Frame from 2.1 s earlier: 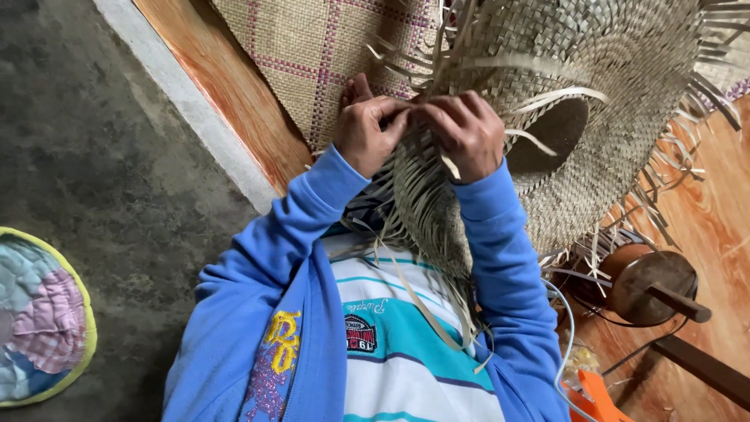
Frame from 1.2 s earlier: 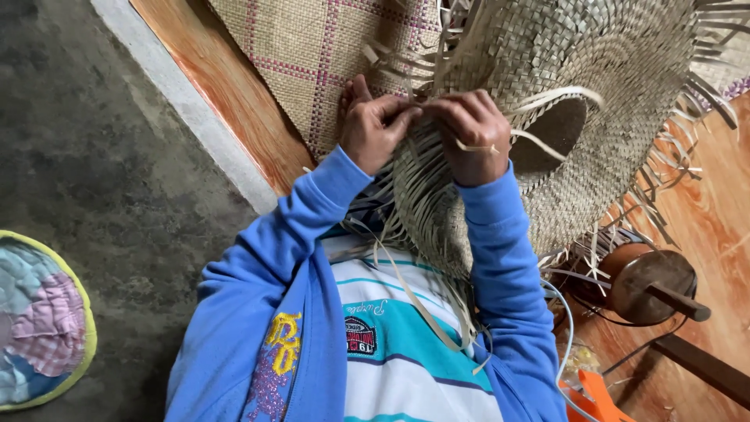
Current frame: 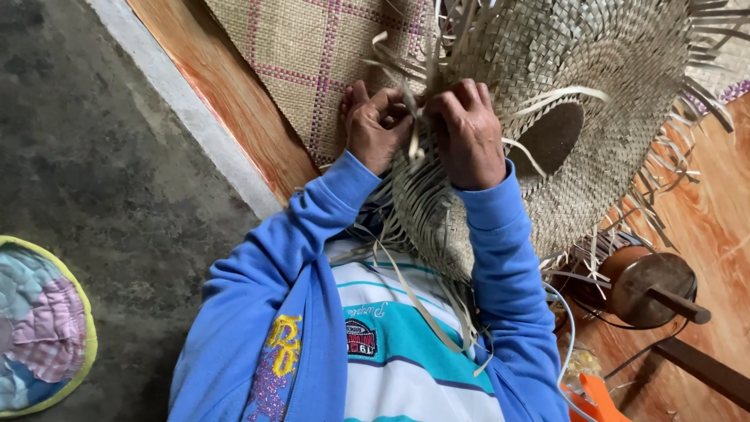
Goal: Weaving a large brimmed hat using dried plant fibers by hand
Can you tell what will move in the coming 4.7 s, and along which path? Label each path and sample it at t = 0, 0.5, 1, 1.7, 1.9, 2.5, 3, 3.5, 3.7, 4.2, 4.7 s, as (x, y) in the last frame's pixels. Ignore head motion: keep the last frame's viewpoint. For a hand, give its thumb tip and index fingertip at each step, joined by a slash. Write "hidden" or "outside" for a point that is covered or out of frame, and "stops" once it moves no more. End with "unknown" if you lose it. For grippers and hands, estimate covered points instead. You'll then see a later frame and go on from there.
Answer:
left hand: (416, 120)/(415, 105) (415, 113)/(416, 107) (417, 108)/(411, 117) (402, 127)/(410, 107) (412, 134)/(409, 111) (368, 87)/(343, 72) (376, 82)/(378, 55) (404, 110)/(398, 106) (404, 109)/(400, 108) (408, 110)/(405, 108) (409, 111)/(412, 110)
right hand: (430, 109)/(431, 111) (430, 119)/(428, 117) (417, 115)/(416, 114) (414, 116)/(421, 107) (423, 116)/(415, 102) (414, 110)/(411, 100) (413, 114)/(408, 101) (415, 114)/(412, 100) (420, 117)/(420, 114) (413, 132)/(421, 125) (423, 115)/(426, 108)

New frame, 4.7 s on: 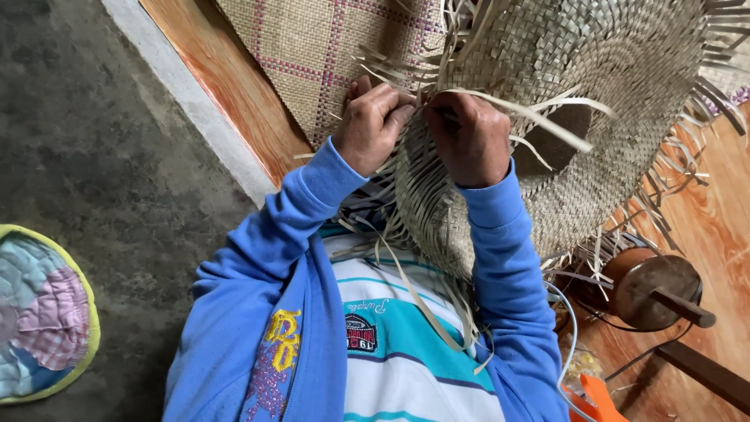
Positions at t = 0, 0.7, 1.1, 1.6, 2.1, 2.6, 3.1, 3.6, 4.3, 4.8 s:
right hand: (429, 113)/(432, 106) (426, 124)/(430, 118) (426, 112)/(431, 110) (434, 98)/(442, 97) (439, 106)/(443, 91) (427, 118)/(425, 93) (429, 103)/(428, 104) (434, 117)/(426, 120) (438, 99)/(440, 89) (429, 117)/(423, 119)

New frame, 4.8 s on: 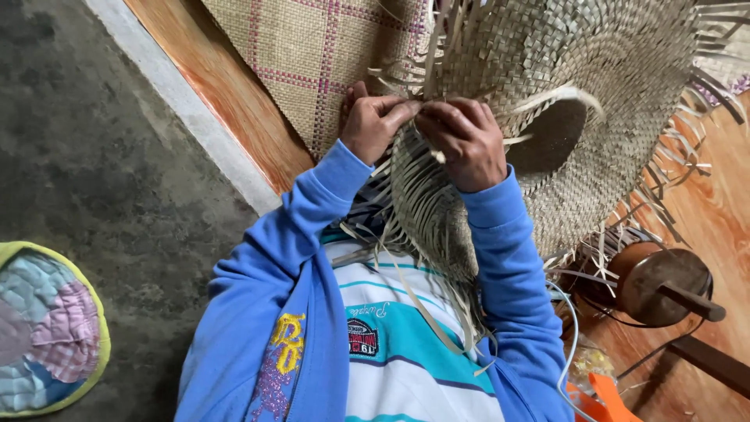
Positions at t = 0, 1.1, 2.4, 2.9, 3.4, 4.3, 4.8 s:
wide-brimmed woven straw hat: (548, 125) (552, 129) (548, 132) (536, 136) (545, 134) (523, 132) (523, 130)
left hand: (415, 105)/(418, 110) (428, 104)/(423, 110) (424, 125)/(412, 134) (401, 160)/(388, 170) (398, 152)/(386, 162) (404, 147)/(394, 150) (398, 146)/(389, 133)
right hand: (423, 119)/(417, 121) (427, 124)/(421, 116) (409, 204)/(420, 205) (420, 234)/(429, 231) (455, 93)/(440, 70) (415, 163)/(405, 157) (404, 164)/(397, 162)

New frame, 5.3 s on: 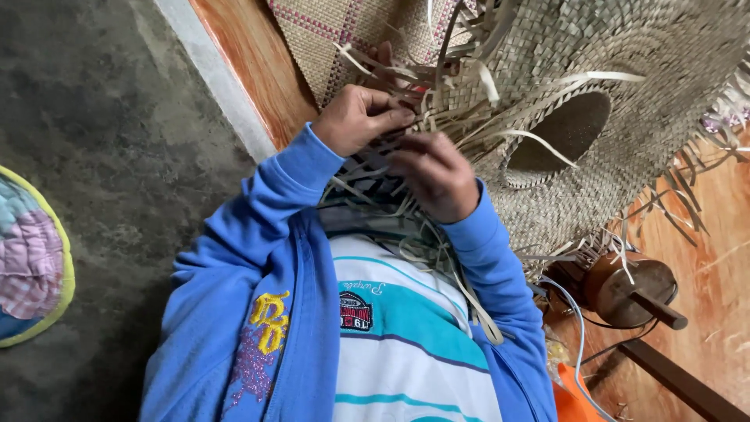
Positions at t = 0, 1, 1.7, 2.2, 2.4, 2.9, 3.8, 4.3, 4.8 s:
wide-brimmed woven straw hat: (565, 122) (561, 118) (562, 115) (559, 115) (560, 118) (565, 116) (567, 123) (575, 122) (572, 139)
left hand: (411, 118)/(408, 124) (398, 128)/(403, 120) (407, 120)/(409, 117) (413, 117)/(421, 111) (411, 119)/(420, 112) (417, 113)/(423, 107) (434, 106)/(433, 109) (429, 99)/(420, 123) (413, 130)/(396, 117)
right hand: (404, 170)/(391, 156) (418, 120)/(418, 120) (467, 105)/(462, 103) (417, 118)/(414, 115) (421, 123)/(415, 120) (430, 100)/(422, 97) (439, 100)/(433, 101) (448, 118)/(444, 119) (435, 150)/(441, 123)

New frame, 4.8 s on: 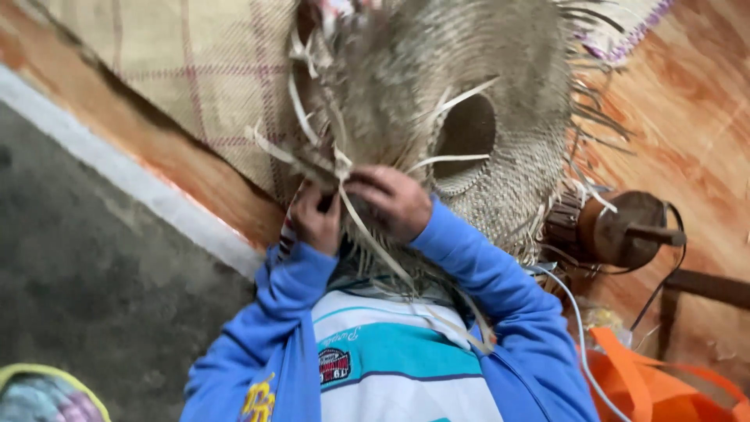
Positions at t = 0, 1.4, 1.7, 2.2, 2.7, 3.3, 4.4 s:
left hand: (345, 190)/(328, 187) outside outside (301, 144)/(315, 134) (280, 158)/(261, 152) (332, 171)/(336, 178) (379, 223)/(384, 173)
right hand: (351, 206)/(344, 183) (349, 231)/(348, 215) (352, 226)/(351, 210) (356, 232)/(349, 226) (401, 180)/(397, 171) (366, 204)/(363, 192) (412, 167)/(412, 156)

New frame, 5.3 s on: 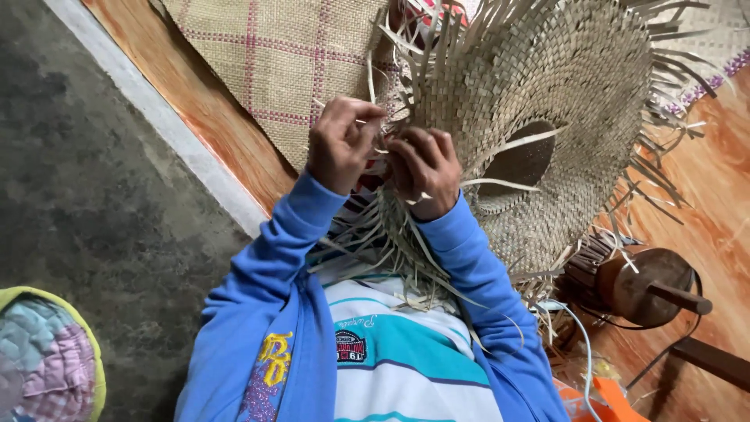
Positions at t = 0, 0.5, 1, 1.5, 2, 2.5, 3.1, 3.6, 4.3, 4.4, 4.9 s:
wide-brimmed woven straw hat: (519, 154) (529, 151) (536, 148) (524, 137) (526, 142) (514, 154) (509, 143) stops
left hand: (378, 116)/(382, 114) (402, 121)/(394, 120) (385, 108)/(382, 90) (365, 88)/(360, 81) (376, 102)/(369, 99) (351, 122)/(361, 107) (413, 123)/(406, 115) (411, 116)/(406, 106) (419, 108)/(416, 119) (418, 103)/(411, 110) (407, 98)/(409, 109)
right hand: (388, 147)/(389, 143) (396, 155)/(399, 144) (422, 167)/(414, 144) (398, 155)/(395, 141) (406, 156)/(409, 140) (423, 128)/(427, 115) (414, 128)/(409, 124) (412, 118)/(411, 115) (395, 125)/(412, 97) (395, 125)/(406, 92) (414, 109)/(410, 101)

